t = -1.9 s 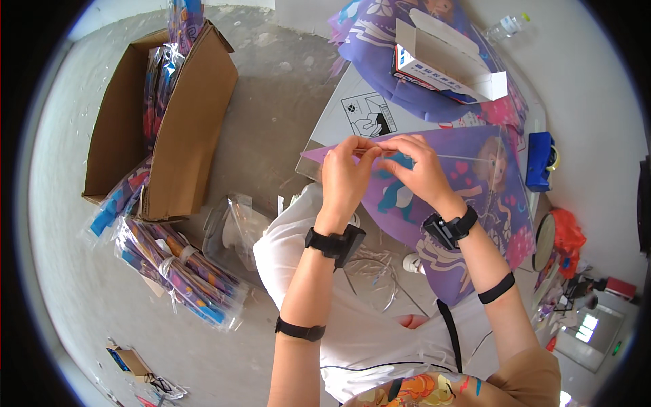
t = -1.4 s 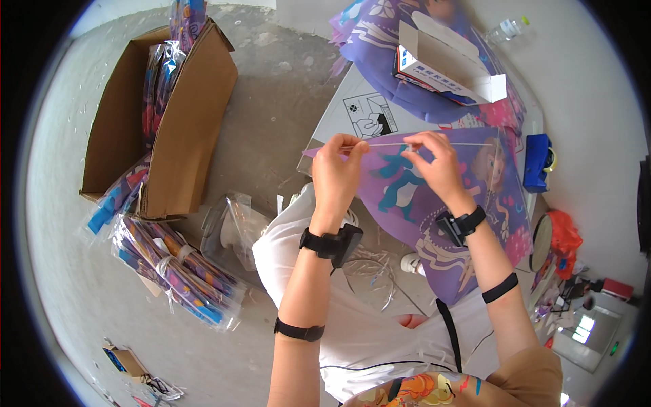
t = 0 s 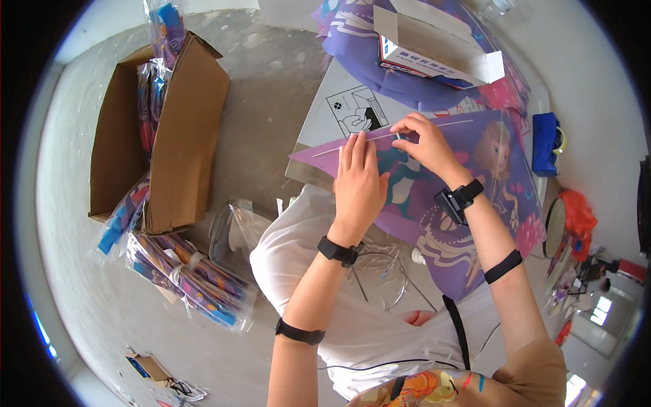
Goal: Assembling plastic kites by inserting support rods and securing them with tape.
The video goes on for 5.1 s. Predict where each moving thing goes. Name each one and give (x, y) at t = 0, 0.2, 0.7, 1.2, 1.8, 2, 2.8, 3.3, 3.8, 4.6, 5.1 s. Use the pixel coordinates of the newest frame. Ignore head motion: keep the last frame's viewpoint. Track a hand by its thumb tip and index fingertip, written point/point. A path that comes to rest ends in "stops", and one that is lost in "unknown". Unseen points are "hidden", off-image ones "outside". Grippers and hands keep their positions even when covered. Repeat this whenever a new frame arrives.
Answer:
right hand: (395, 142)/(396, 131) (395, 143)/(396, 131) (398, 144)/(397, 130) (400, 142)/(400, 134) (400, 140)/(401, 134) (401, 140)/(402, 133) (409, 136)/(410, 131) (420, 139)/(420, 123) (430, 144)/(430, 125) stops

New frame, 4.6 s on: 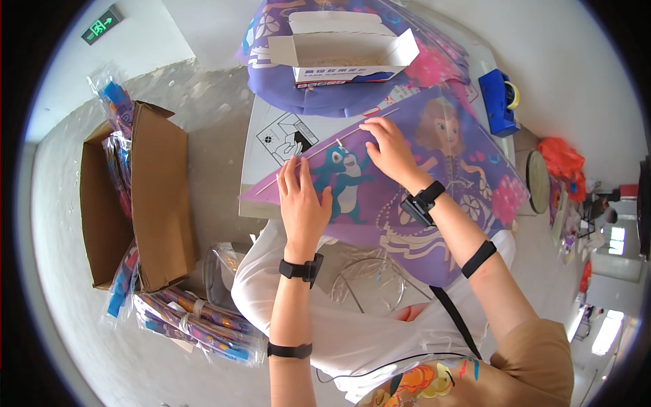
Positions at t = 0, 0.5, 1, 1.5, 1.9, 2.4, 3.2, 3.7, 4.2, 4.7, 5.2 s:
long clear tape strip: hidden hidden hidden hidden hidden hidden hidden (501, 107) (524, 159) (523, 203) (507, 190)
left hand: (322, 188)/(304, 158) (327, 189)/(305, 159) (325, 188)/(305, 158) (324, 188)/(304, 159) (325, 189)/(304, 159) (325, 189)/(304, 159) (470, 261)/(483, 222) (521, 272)/(526, 250) (522, 302)/(530, 278) (528, 213)/(524, 207) (498, 124)/(491, 127)
right hand: (370, 142)/(364, 127) (373, 141)/(366, 126) (372, 142)/(366, 126) (370, 142)/(364, 126) (345, 145)/(341, 136) (344, 146)/(340, 137) (510, 127)/(513, 123) (505, 108)/(500, 110) (522, 180)/(517, 188) (516, 256)/(511, 260) (508, 261)/(505, 264)

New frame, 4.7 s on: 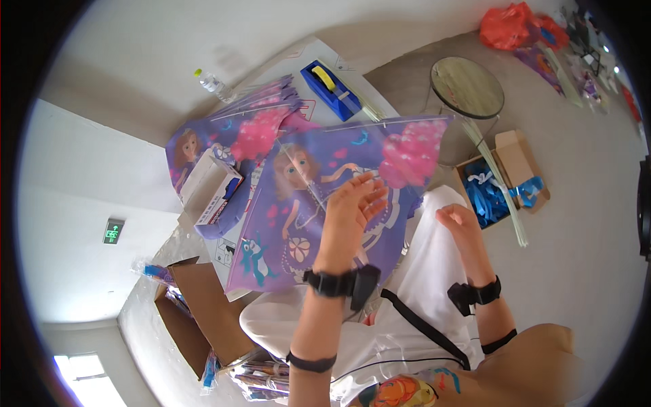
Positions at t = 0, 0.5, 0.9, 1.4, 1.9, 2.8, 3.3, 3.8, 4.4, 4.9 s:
long clear tape strip: (395, 158) (384, 156) (391, 161) (273, 251) (232, 271) (252, 239) stops
left hand: (364, 184)/(370, 175) (338, 108)/(341, 114) (347, 111)/(341, 116) (172, 279)/(167, 265) (212, 329)/(209, 325) (230, 291)/(234, 292) (232, 292)/(234, 292) stops
right hand: (436, 214)/(437, 221) (437, 223)/(439, 227) (437, 221)/(439, 223) (425, 230)/(427, 226) (261, 197)/(262, 193) (275, 176)/(275, 168) stops

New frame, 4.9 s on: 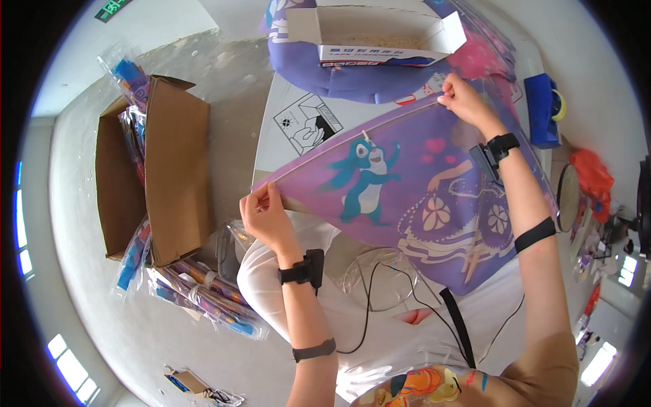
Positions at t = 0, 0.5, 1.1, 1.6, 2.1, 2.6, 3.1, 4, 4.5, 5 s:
left hand: (270, 184)/(269, 188) (269, 183)/(266, 186) (260, 188)/(252, 181) (376, 167)/(365, 131) (322, 198)/(293, 166) (374, 175)/(349, 137) (309, 207)/(278, 179) (375, 163)/(364, 131) (372, 166)/(348, 128) (395, 151)/(378, 117)
right hand: (437, 98)/(445, 90) (436, 98)/(443, 90) (439, 94)/(449, 88) (378, 108)/(366, 110) (444, 85)/(439, 86) (369, 129)/(368, 128) (435, 103)/(432, 99) (378, 162)/(372, 134) (438, 123)/(446, 99) (525, 112)/(534, 106)

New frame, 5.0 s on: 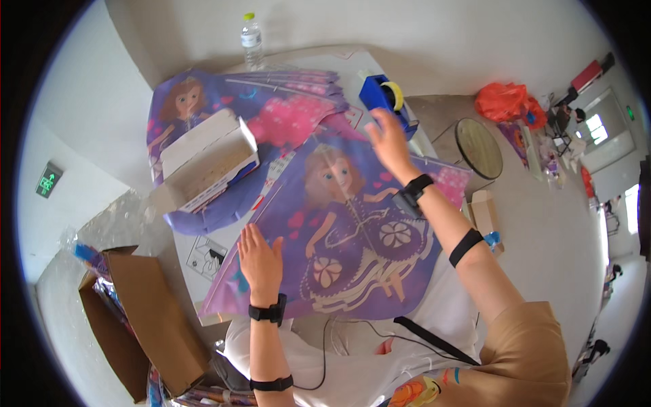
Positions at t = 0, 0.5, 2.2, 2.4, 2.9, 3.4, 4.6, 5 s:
short clear tape piece: hidden (415, 114) (259, 227) (261, 224) (264, 222) hidden hidden hidden
short clear tape piece: hidden hidden hidden hidden hidden hidden (405, 159) (241, 263)
left hand: (281, 237)/(255, 221) (288, 218)/(277, 207) (248, 241)/(240, 227) (254, 239)/(246, 223) (262, 238)/(257, 218) (280, 241)/(266, 220) (225, 248)/(219, 238) (208, 276)/(200, 264)
right hand: (370, 128)/(376, 116) (412, 114)/(412, 118) (270, 217)/(277, 206) (270, 215)/(277, 205) (269, 218)/(274, 212) (408, 160)/(409, 157) (410, 148)/(408, 150) (246, 260)/(246, 257)

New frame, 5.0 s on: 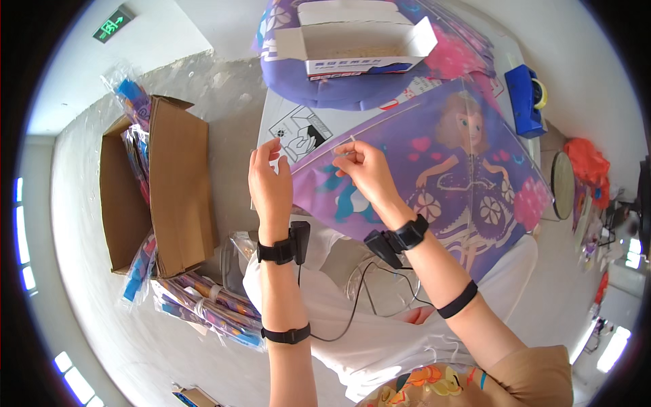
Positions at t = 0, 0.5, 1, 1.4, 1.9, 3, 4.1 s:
short clear tape piece: (330, 161) (320, 161) (318, 159) (313, 158) (314, 159) (316, 155) (321, 158)
left hand: (282, 159)/(278, 142) (301, 153)/(297, 141) (312, 162)/(308, 153) (313, 160)/(308, 153) (302, 153)/(299, 148) (310, 159)/(303, 151) (318, 149)/(304, 149)
right hand: (338, 160)/(338, 157) (328, 160)/(343, 151) (326, 155)/(340, 146) (338, 123)/(352, 118) (323, 157)/(336, 153) (325, 153)/(340, 151) (328, 162)/(339, 156)

